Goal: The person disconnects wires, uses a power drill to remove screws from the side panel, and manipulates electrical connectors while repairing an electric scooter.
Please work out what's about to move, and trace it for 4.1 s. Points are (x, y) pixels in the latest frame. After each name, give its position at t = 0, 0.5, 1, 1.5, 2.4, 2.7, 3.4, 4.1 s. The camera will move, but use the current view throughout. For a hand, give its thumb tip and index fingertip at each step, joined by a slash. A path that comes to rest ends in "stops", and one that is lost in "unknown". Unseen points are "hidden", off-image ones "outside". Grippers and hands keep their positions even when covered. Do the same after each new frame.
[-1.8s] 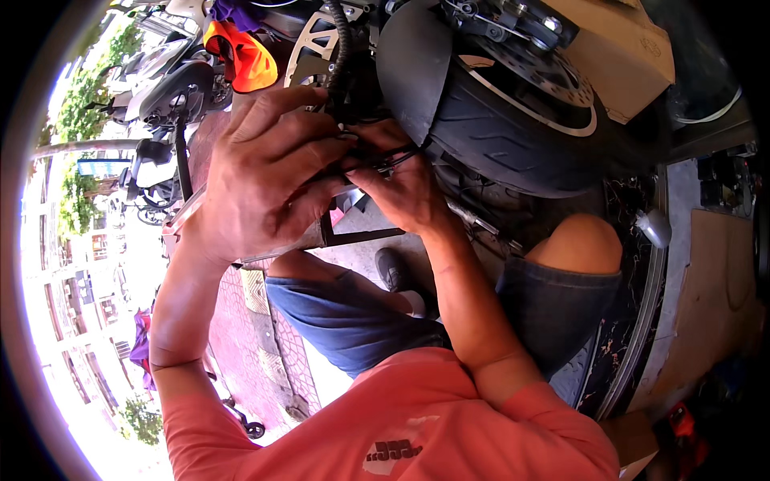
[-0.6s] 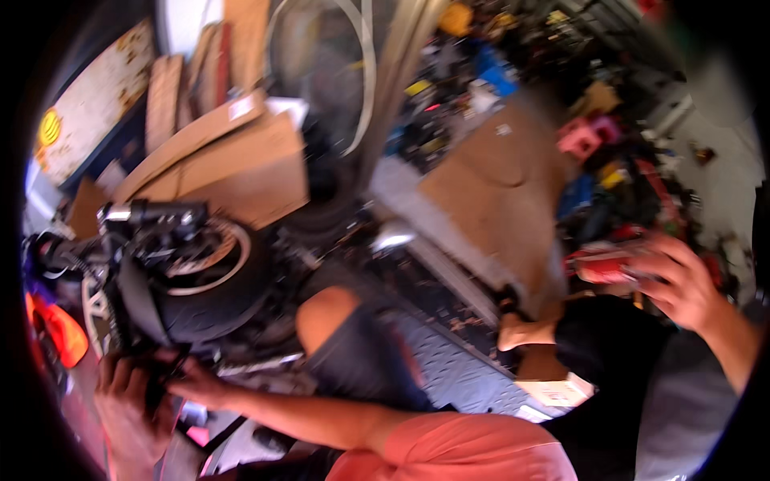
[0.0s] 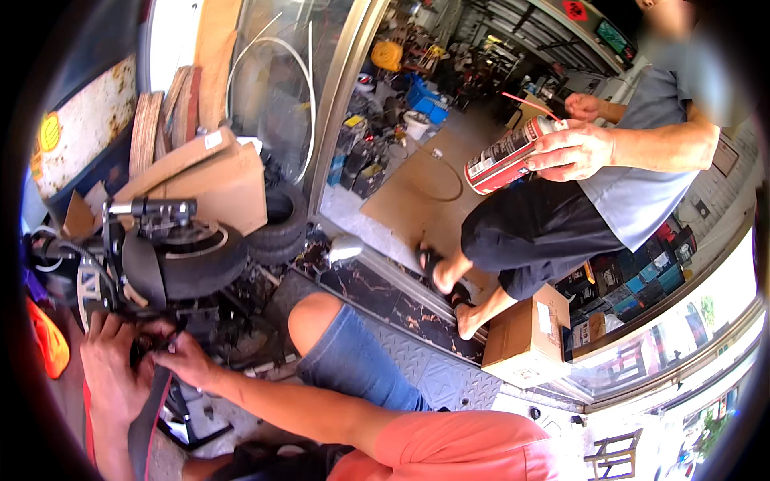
left hand: (140, 359)/(133, 340) (145, 353)/(137, 324) (146, 358)/(139, 344) (145, 360)/(140, 337) (153, 353)/(137, 340) (156, 358)/(143, 338) (148, 342)/(131, 339) (151, 338)/(133, 317)
right hand: (150, 353)/(141, 326) (144, 339)/(139, 324) (152, 364)/(134, 350) (156, 364)/(140, 353) (155, 359)/(131, 341) (151, 360)/(130, 343) (165, 362)/(151, 339) (159, 355)/(147, 347)

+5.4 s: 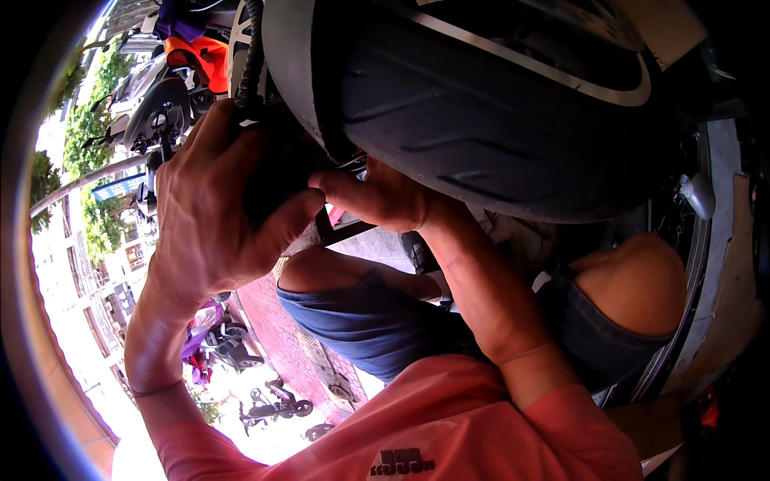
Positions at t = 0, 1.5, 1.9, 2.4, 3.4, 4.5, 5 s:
black metal cover plate: hidden hidden hidden (423, 130) (432, 120) (379, 136) (353, 181)
bundle of black and red wires: (337, 166) (340, 169) (337, 171) (357, 156) (347, 168) (320, 137) (319, 136)
left hand: (321, 191)/(293, 138) (306, 183)/(287, 145) (275, 160)/(275, 148) (286, 151)/(283, 139) (287, 145)/(289, 122) (306, 170)/(294, 139) (279, 153)/(283, 117)
right hand: (319, 181)/(302, 135) (314, 200)/(299, 156) (357, 186)/(337, 144) (382, 157)/(360, 121) (448, 142)/(443, 138) (379, 145)/(381, 110) (360, 176)/(349, 154)

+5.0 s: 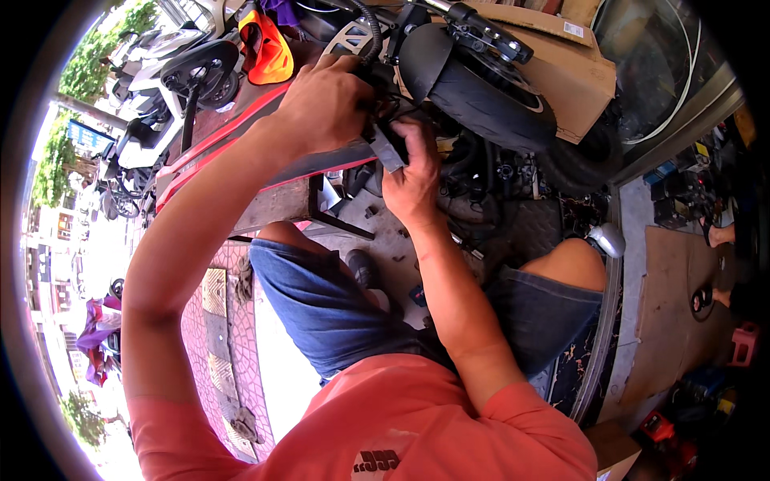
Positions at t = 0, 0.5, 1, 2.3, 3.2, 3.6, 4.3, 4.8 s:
black metal cover plate: (386, 144) (380, 165) (380, 176) (389, 172) (407, 123) (412, 126) (409, 108) (408, 113)
bundle of black and red wires: (383, 111) (388, 136) hidden (379, 137) hidden hidden (383, 135) (373, 141)
left hand: (358, 108)/(368, 93) (397, 122)/(396, 117) (405, 134)/(386, 113) (395, 119)/(394, 110) (388, 136)/(388, 111) (388, 137)/(398, 108) (374, 108)/(386, 80) (356, 106)/(370, 82)
right hand: (390, 144)/(394, 126) (381, 166)/(384, 145) (382, 174)/(382, 155) (397, 168)/(390, 150) (400, 126)/(410, 111) (401, 130)/(421, 113) (362, 149)/(399, 119) (374, 161)/(375, 149)

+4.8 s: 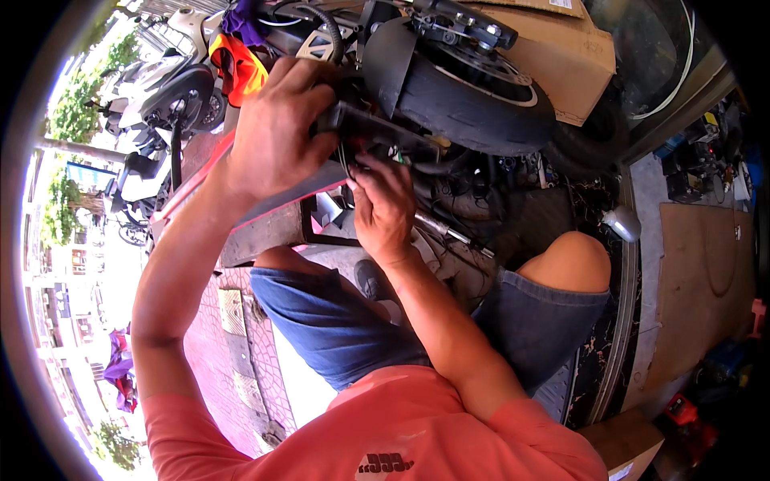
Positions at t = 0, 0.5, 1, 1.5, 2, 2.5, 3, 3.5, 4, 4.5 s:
black metal cover plate: (379, 127) (376, 158) (381, 158) (375, 144) (374, 138) (370, 144) (354, 132) (369, 142) (350, 124) (359, 130)
bundle of black and red wires: (351, 159) (349, 160) (348, 161) (346, 162) (348, 167) (348, 175) (346, 170) (345, 165) (357, 157) (364, 162)
left hand: (320, 130)/(330, 101) (316, 194)/(344, 155) (320, 186)/(338, 150) (324, 160)/(330, 132) (324, 156)/(328, 126) (325, 165)/(326, 139) (317, 147)/(311, 123) (311, 154)/(318, 127) (301, 127)/(306, 104) (314, 132)/(320, 108)
right hand: (355, 180)/(353, 168) (353, 189)/(350, 167) (350, 179)/(354, 158) (349, 176)/(354, 167) (328, 178)/(338, 164) (345, 192)/(351, 193) (356, 194)/(358, 177) (340, 170)/(350, 153) (356, 185)/(372, 149) (375, 160)/(371, 147)

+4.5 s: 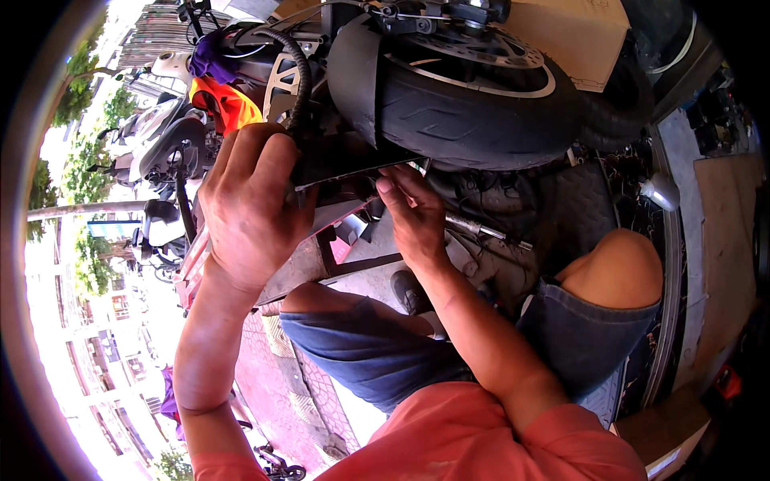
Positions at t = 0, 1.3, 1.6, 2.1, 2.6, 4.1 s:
bundle of black and red wires: (371, 186) (350, 181) (354, 182) (351, 178) hidden hidden
left hand: (301, 176)/(294, 153) (305, 164)/(293, 145) (306, 165)/(293, 145) (312, 160)/(297, 140) (320, 159)/(306, 139) (317, 156)/(306, 129)
right hand: (382, 183)/(376, 167) (357, 190)/(352, 171) (358, 203)/(374, 165) (364, 182)/(346, 164) (338, 180)/(349, 162) (351, 180)/(343, 164)

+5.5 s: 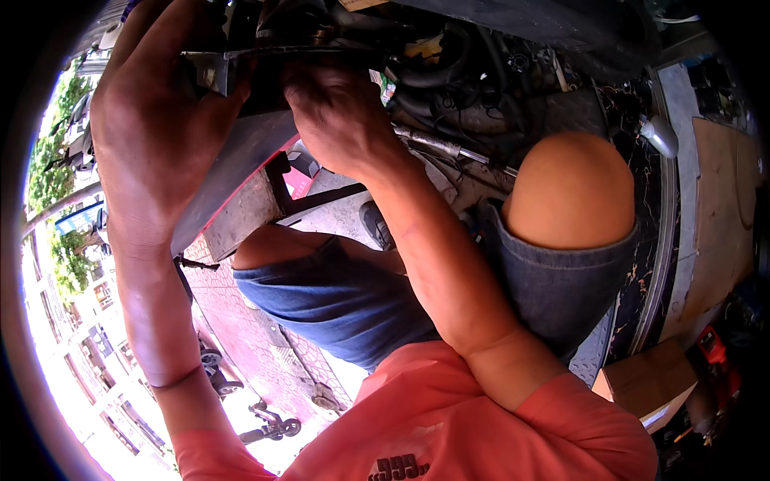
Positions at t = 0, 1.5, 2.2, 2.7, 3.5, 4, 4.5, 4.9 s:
black metal cover plate: (283, 51) (285, 87) (281, 73) (275, 78) (293, 98) (292, 92) (300, 82) (300, 84)
left hand: (234, 61)/(216, 25) (273, 86)/(244, 37) (271, 110)/(252, 62) (264, 109)/(236, 64) (277, 81)/(254, 57) (281, 68)/(258, 56) (279, 72)/(263, 54) (286, 75)/(269, 42)
right hand: (286, 78)/(280, 80) (295, 143)/(306, 94) (318, 126)/(317, 106) (308, 141)/(309, 107) (308, 145)/(325, 87) (310, 154)/(333, 85) (303, 145)/(311, 87) (276, 145)/(295, 78)

